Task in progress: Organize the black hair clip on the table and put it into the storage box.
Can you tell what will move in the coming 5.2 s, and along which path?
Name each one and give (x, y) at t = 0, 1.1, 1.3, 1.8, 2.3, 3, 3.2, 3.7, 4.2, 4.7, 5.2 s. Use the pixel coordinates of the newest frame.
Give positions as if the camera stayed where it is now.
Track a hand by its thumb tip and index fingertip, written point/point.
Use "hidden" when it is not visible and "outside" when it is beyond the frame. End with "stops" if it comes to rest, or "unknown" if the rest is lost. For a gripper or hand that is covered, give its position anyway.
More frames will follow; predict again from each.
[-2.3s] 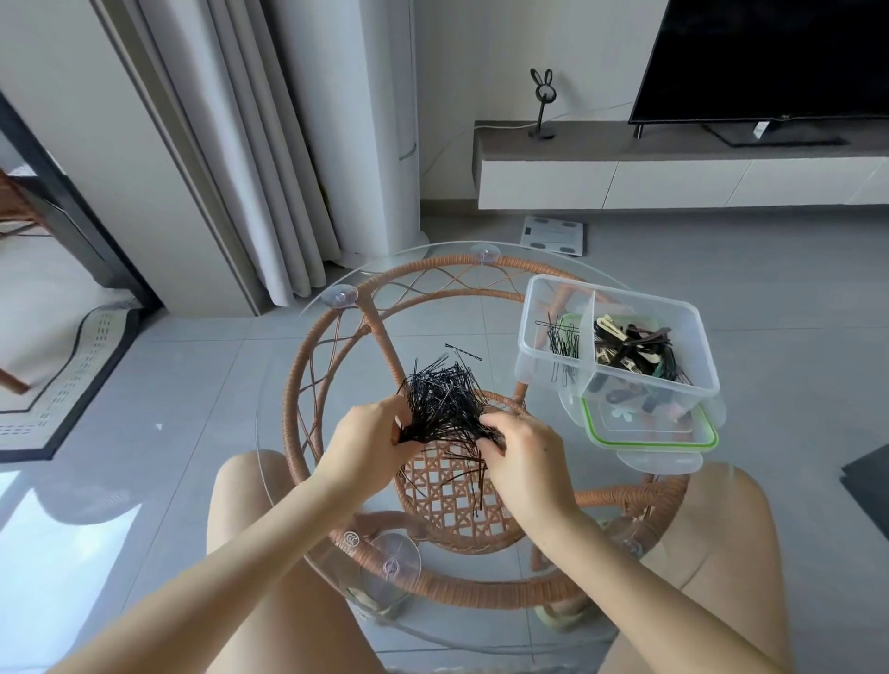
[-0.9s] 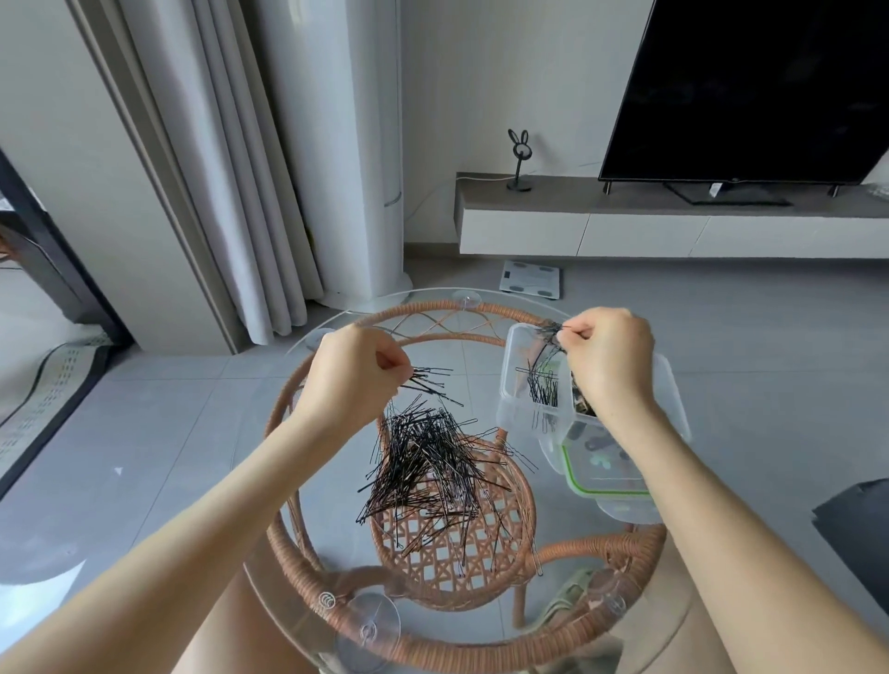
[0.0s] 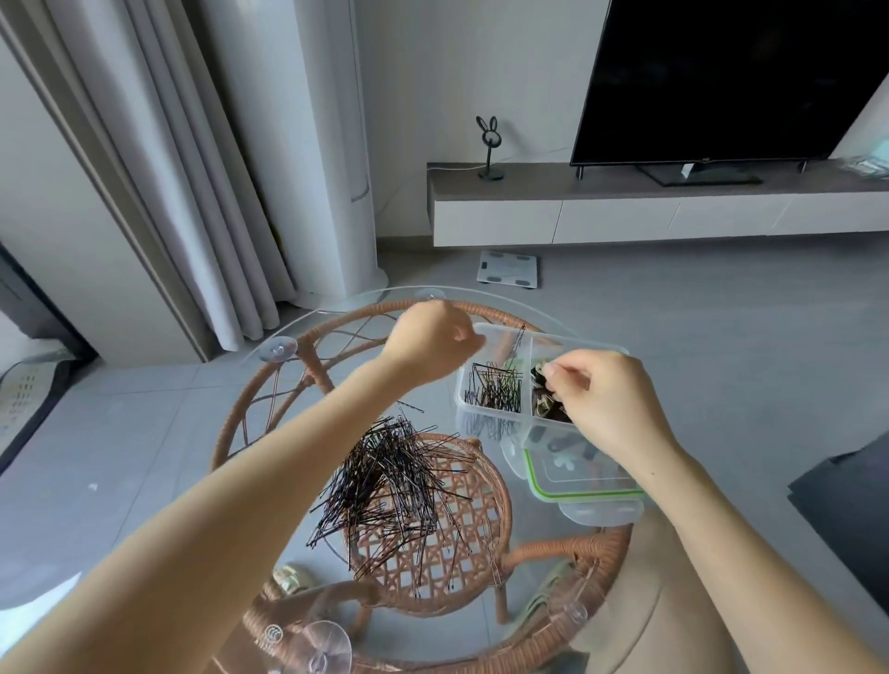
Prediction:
pile of black hairpins: (385, 479) (387, 482) (387, 480) (392, 493) (376, 498) (379, 481) (378, 478) (377, 489) stops
bunch of black hairpins: hidden hidden hidden hidden hidden (348, 488) (346, 477) (325, 456) (346, 410) (509, 380) (495, 389)
bunch of black hairpins: hidden hidden hidden hidden hidden (420, 492) (427, 473) (495, 360) (487, 386) hidden hidden
left hand: (481, 330)/(469, 347) (389, 408)/(397, 390) (388, 402)/(399, 384) (410, 428)/(432, 424) (360, 443)/(347, 408) (347, 489)/(338, 473) (338, 476)/(330, 477) (311, 437)/(313, 450) (337, 393)/(337, 402) (480, 343)/(495, 354) (491, 344)/(492, 343)
right hand: (551, 362)/(551, 382) (516, 320)/(510, 317) (495, 339)/(490, 323) (441, 488)/(453, 444) (402, 574)/(437, 466) (422, 489)/(411, 462) (434, 471)/(424, 448) (513, 358)/(503, 345) (519, 352)/(514, 373) (558, 369)/(570, 399) (533, 474)/(556, 481)

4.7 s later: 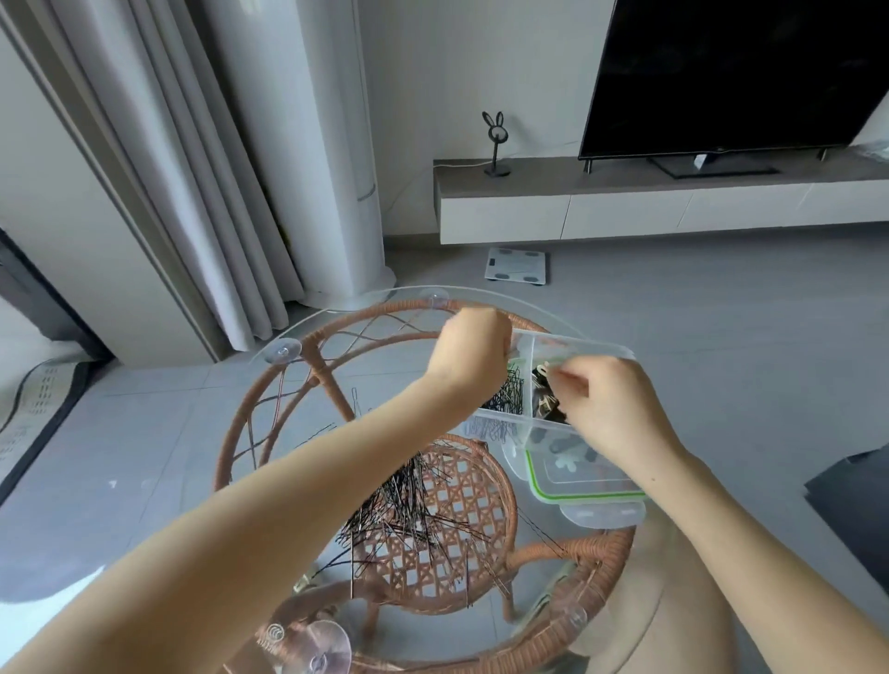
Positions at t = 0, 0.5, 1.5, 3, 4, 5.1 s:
pile of black hairpins: (393, 503) (393, 503) (368, 482) (377, 489) (377, 489) (365, 512)
bunch of black hairpins: hidden hidden hidden (330, 427) (494, 387) (488, 386)
left hand: (480, 345)/(495, 355) (491, 346)/(493, 344) (364, 499)/(346, 439) (321, 432)/(318, 448) (519, 351)/(513, 337) (368, 437)/(395, 440)
right hand: (558, 371)/(570, 401) (533, 477)/(557, 484) (364, 547)/(415, 442) (515, 354)/(506, 366) (550, 376)/(543, 389) (412, 459)/(409, 423)

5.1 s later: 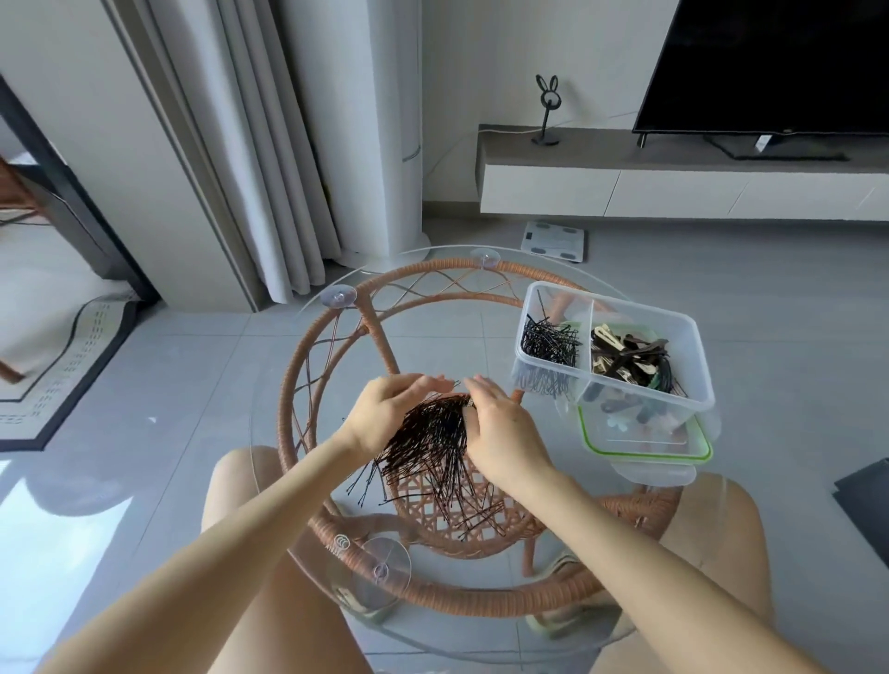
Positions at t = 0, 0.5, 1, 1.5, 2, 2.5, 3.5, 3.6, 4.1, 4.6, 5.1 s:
pile of black hairpins: (431, 442) (428, 465) (428, 467) (428, 439) (420, 441) (474, 458) (474, 458) (474, 458) (434, 435) (438, 470) (458, 471)
bunch of black hairpins: hidden hidden hidden (403, 433) (404, 405) (418, 358) (578, 345) (562, 343) (562, 343) hidden hidden
bunch of black hairpins: hidden hidden hidden (468, 451) (531, 391) (570, 312) hidden hidden hidden hidden hidden
left hand: (430, 377)/(454, 384) (407, 380)/(413, 372) (418, 512)/(409, 408) (395, 442)/(388, 428) (385, 407)/(388, 408) (403, 354)/(409, 355) (561, 326)/(554, 333) (572, 302)/(551, 325) (413, 387)/(416, 365) (426, 407)/(448, 400) (421, 412)/(428, 400)
right hand: (468, 403)/(465, 370) (466, 464)/(465, 419) (428, 510)/(459, 426) (462, 456)/(460, 423) (519, 386)/(519, 367) (566, 314)/(569, 305) (649, 340)/(621, 330) (642, 342)/(609, 333) (480, 428)/(484, 384) (459, 448)/(444, 416) (505, 449)/(485, 441)

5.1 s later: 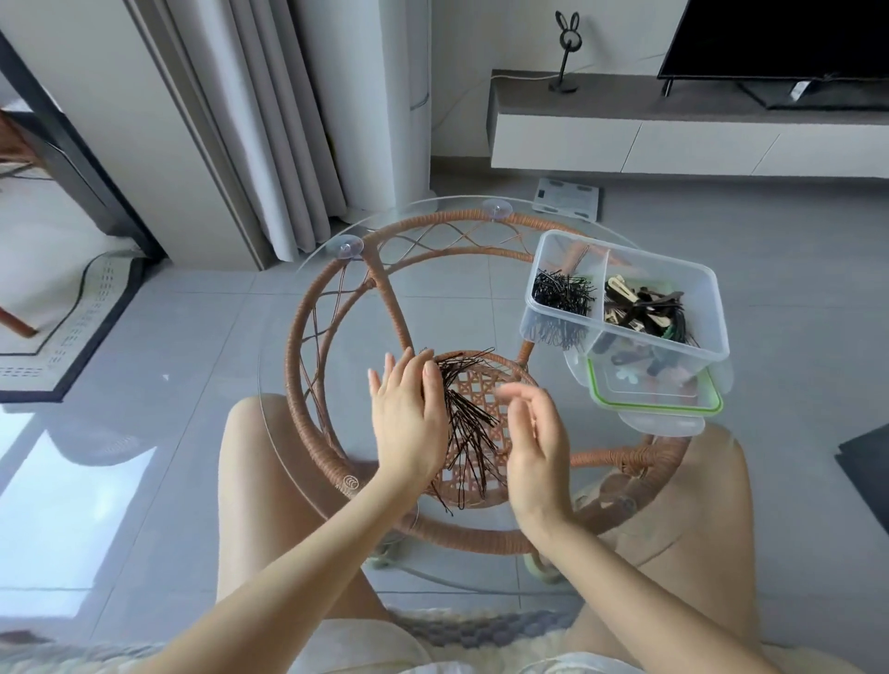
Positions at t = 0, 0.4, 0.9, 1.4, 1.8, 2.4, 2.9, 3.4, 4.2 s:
pile of black hairpins: (465, 417) (445, 405) (454, 398) (446, 397) (442, 399) (437, 403) stops
bunch of black hairpins: hidden hidden hidden hidden (433, 380) (420, 360) (438, 304) (564, 267) (564, 288)
bunch of black hairpins: hidden hidden hidden hidden (466, 401) (489, 363) (582, 270) (572, 293) hidden
left hand: (428, 361)/(436, 351) (415, 334)/(420, 325) (496, 453)/(455, 355) (450, 393)/(405, 327) (431, 393)/(413, 377) (415, 356)/(392, 369) (439, 307)/(433, 315) (547, 251)/(548, 260) (448, 299)/(443, 304)
right hand: (513, 398)/(492, 390) (481, 349)/(460, 344) (458, 344)/(442, 341) (457, 430)/(479, 350) (453, 407)/(466, 386) (491, 368)/(493, 361) (578, 256)/(586, 271) (619, 258)/(607, 294) (518, 375)/(528, 378)

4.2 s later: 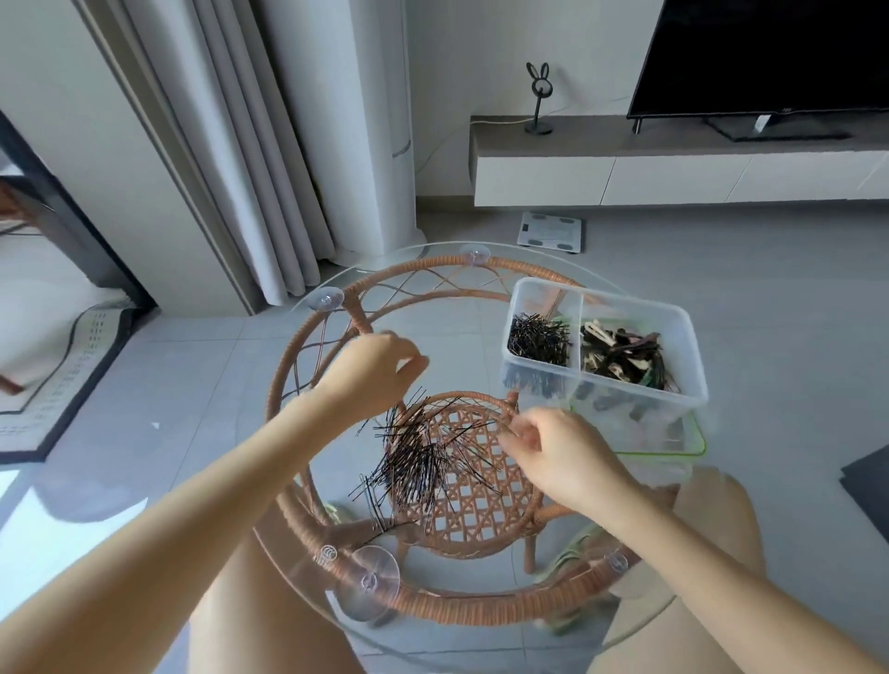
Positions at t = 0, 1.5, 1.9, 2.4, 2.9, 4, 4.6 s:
pile of black hairpins: (415, 466) (421, 445) (407, 455) (402, 459) (402, 459) (412, 454) (428, 500)
bunch of black hairpins: hidden (407, 436) (402, 426) (442, 340) (552, 335) (538, 338) hidden
bunch of black hairpins: hidden (456, 410) (548, 336) (534, 331) hidden hidden hidden
left hand: (424, 354)/(420, 357) (402, 447)/(385, 442) (395, 432)/(379, 424) (440, 360)/(425, 366) (527, 311)/(532, 315) (391, 407)/(392, 378) (413, 423)/(427, 407)
right hand: (497, 429)/(508, 430) (456, 421)/(462, 403) (534, 324)/(545, 319) (540, 305)/(541, 326) (591, 315)/(587, 349) (434, 404)/(451, 363) (477, 517)/(476, 437)

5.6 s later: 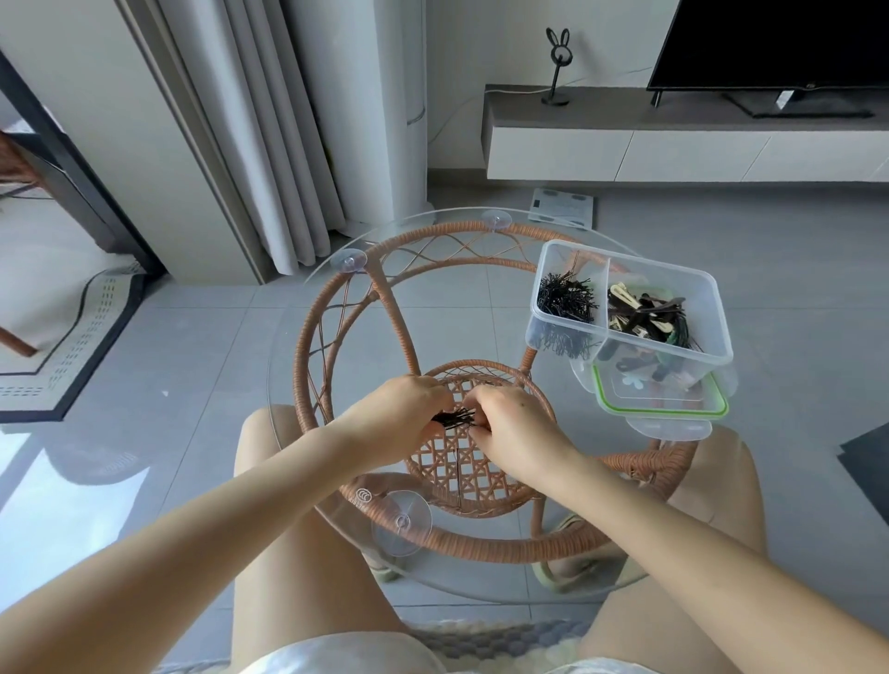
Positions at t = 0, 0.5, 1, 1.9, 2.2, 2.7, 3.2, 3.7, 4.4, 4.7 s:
pile of black hairpins: (454, 418) (450, 420) (443, 422) (443, 422) (443, 422) (460, 417) (472, 430) (449, 426) (567, 275) hidden
bunch of black hairpins: (447, 418) (447, 413) (454, 349) (587, 294) (573, 299) hidden hidden hidden hidden hidden
left hand: (445, 415)/(451, 405) (443, 409)/(447, 401) (448, 366)/(453, 356) (580, 264)/(575, 265) (508, 277)/(502, 296) (484, 471)/(447, 392) (427, 441)/(432, 435) (434, 438)/(423, 431) (553, 273)/(546, 271) (582, 288)/(560, 281)
right hand: (471, 417)/(464, 396) (510, 368)/(505, 353) (559, 268)/(568, 268) (639, 262)/(645, 289) (570, 340)/(567, 360) (480, 454)/(461, 393) (504, 426)/(494, 423) (559, 301)/(586, 328) (614, 268)/(599, 302) (615, 302)/(619, 335)

